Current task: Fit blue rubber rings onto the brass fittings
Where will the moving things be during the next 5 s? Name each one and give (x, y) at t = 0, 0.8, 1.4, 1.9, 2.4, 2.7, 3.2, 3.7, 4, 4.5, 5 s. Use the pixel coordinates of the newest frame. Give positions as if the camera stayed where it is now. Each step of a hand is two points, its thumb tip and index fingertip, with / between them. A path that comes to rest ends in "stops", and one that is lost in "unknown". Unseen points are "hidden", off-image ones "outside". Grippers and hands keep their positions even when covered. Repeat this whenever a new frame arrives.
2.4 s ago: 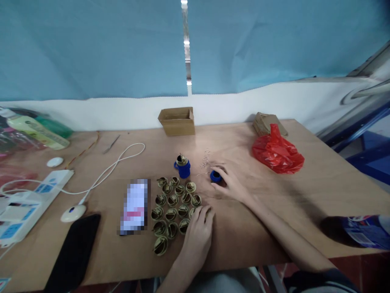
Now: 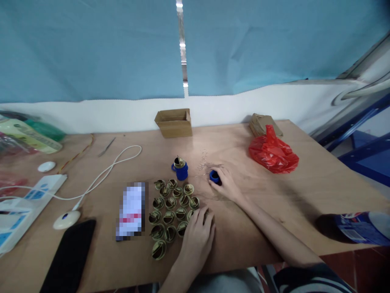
blue rubber ring: (173, 168) (173, 168) (174, 167) (161, 190) (209, 198) (213, 187) (214, 175) stops
left hand: (209, 223)/(213, 213) (179, 200)/(184, 192) (172, 169)/(173, 169) (153, 188)/(155, 190) (202, 198)/(205, 201) (200, 199)/(205, 196) (204, 227)/(211, 216) (203, 225)/(211, 218) (205, 223)/(213, 217) (196, 188)/(199, 187) (189, 189)/(192, 187)
right hand: (210, 180)/(209, 170) (209, 181)/(210, 169) (215, 176)/(216, 171) (222, 172)/(221, 168) (206, 209)/(204, 187) (212, 194)/(210, 177) (213, 181)/(212, 167) (212, 183)/(215, 166) (214, 181)/(214, 168) stops

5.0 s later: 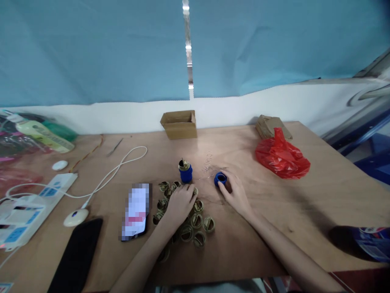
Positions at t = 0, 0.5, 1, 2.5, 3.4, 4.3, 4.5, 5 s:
blue rubber ring: (221, 178) (211, 196) (208, 196) (211, 192) (210, 196) (209, 193) (204, 193) (205, 195)
brass fitting with hinged lid: (194, 192) (203, 193) (208, 196) (210, 195) (210, 198) (208, 198) (205, 192) (207, 194)
left hand: (193, 191)/(196, 189) (205, 197)/(207, 183) (208, 202)/(209, 187) (208, 196)/(205, 184) (206, 192)/(197, 191) (207, 192)/(208, 181) (210, 196)/(209, 184) (212, 202)/(210, 190)
right hand: (220, 182)/(219, 171) (213, 204)/(210, 185) (211, 204)/(207, 186) (217, 197)/(211, 185) (216, 193)/(213, 188) (216, 198)/(210, 188) (215, 201)/(206, 194) (216, 165)/(215, 165)

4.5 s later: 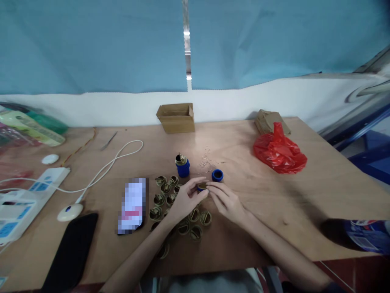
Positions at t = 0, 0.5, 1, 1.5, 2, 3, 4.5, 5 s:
blue rubber ring: (202, 188) (203, 190) (202, 188) (202, 188) (205, 192) (206, 193) (204, 192) (206, 196)
brass fitting with hinged lid: (202, 187) (204, 189) (202, 187) (202, 188) (205, 192) (204, 195) (203, 192) (204, 196)
thin metal pin: hidden hidden hidden (217, 174) (211, 186) hidden hidden hidden
left hand: (208, 191)/(207, 179) (209, 197)/(208, 185) (208, 196)/(205, 183) (208, 196)/(204, 178) (210, 200)/(206, 180) (199, 196)/(208, 187) (201, 194)/(205, 184) (208, 198)/(207, 186)
right hand: (213, 196)/(204, 189) (214, 160)/(213, 160) (206, 156)/(206, 156) (217, 174)/(219, 176) (210, 184)/(211, 188) (205, 201)/(204, 205) (205, 198)/(205, 194) (209, 189)/(211, 190)

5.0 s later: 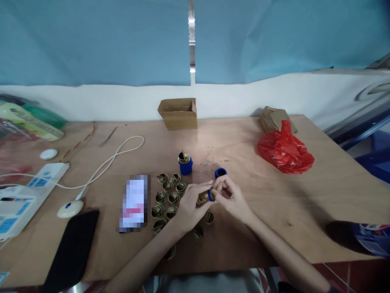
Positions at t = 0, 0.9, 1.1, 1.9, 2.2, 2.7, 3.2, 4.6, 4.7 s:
blue rubber ring: (210, 195) (218, 186) (242, 169) (247, 168) stops
blue rubber ring: (221, 173) (221, 173) (221, 173) (221, 173) (221, 173) (219, 174) (219, 173) (216, 186) (215, 190)
brass fitting with hinged lid: (208, 195) (219, 185) (242, 169) (248, 167) stops
brass fitting with hinged lid: (181, 186) (181, 186) (181, 186) (181, 186) (181, 186) (181, 186) (181, 186) (188, 193) (193, 193)
left hand: (212, 198)/(211, 186) (214, 196)/(210, 181) (210, 194)/(210, 191) (206, 194)/(207, 193) (207, 194)/(208, 194) (208, 195)/(207, 196) (203, 200)/(206, 201) (188, 197)/(188, 192) (192, 198)/(193, 191)
right hand: (213, 189)/(216, 190) (221, 186)/(220, 187) (243, 167)/(245, 170) (251, 162)/(252, 163) (229, 173)/(227, 166) (218, 179)/(216, 166) (219, 178)/(216, 165) (212, 196)/(213, 175) (210, 199)/(212, 177)

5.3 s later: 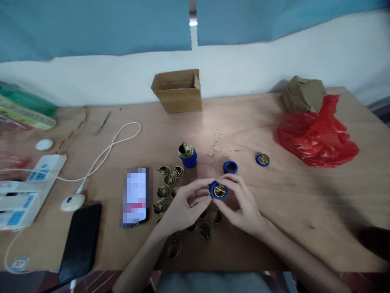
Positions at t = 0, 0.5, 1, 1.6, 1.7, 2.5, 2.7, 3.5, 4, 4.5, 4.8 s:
left hand: (213, 197)/(218, 182) (214, 191)/(217, 180) (213, 190)/(219, 181) (212, 190)/(217, 191) (212, 190)/(217, 191) (215, 198)/(214, 193) (215, 193)/(216, 192) (215, 192)/(219, 197) (211, 189)/(218, 192) (217, 196)/(216, 175) (218, 199)/(210, 184)
right hand: (217, 198)/(216, 182) (228, 192)/(223, 179) (227, 191)/(219, 184) (225, 191)/(215, 184) (225, 190)/(217, 185) (222, 194)/(219, 180) (224, 191)/(221, 178) (225, 183)/(220, 184) (223, 185)/(223, 190) (221, 192)/(221, 192) (226, 190)/(223, 185)

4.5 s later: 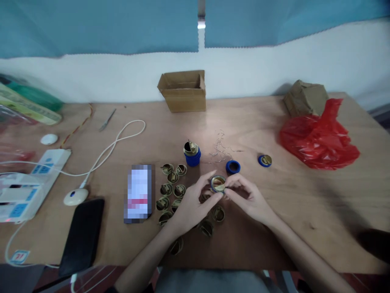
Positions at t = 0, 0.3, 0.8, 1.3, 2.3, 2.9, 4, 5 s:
blue rubber ring: (218, 184) (215, 188) (210, 185) (211, 185) (212, 185) (212, 184) (211, 184) (210, 192)
brass fitting with hinged lid: (218, 183) (215, 188) (211, 185) (211, 185) (212, 185) (212, 184) (211, 184) (210, 192)
left hand: (221, 194)/(220, 174) (221, 197)/(214, 182) (218, 192)/(207, 181) (219, 192)/(211, 178) (220, 193)/(212, 178) (219, 192)/(211, 179) (219, 192)/(212, 179) (213, 206)/(213, 184)
right hand: (225, 190)/(224, 190) (230, 187)/(227, 183) (233, 169)/(233, 162) (237, 154)/(233, 150) (234, 149)/(237, 149) (225, 147)/(228, 144) (224, 147)/(221, 145) (224, 185)/(229, 192)

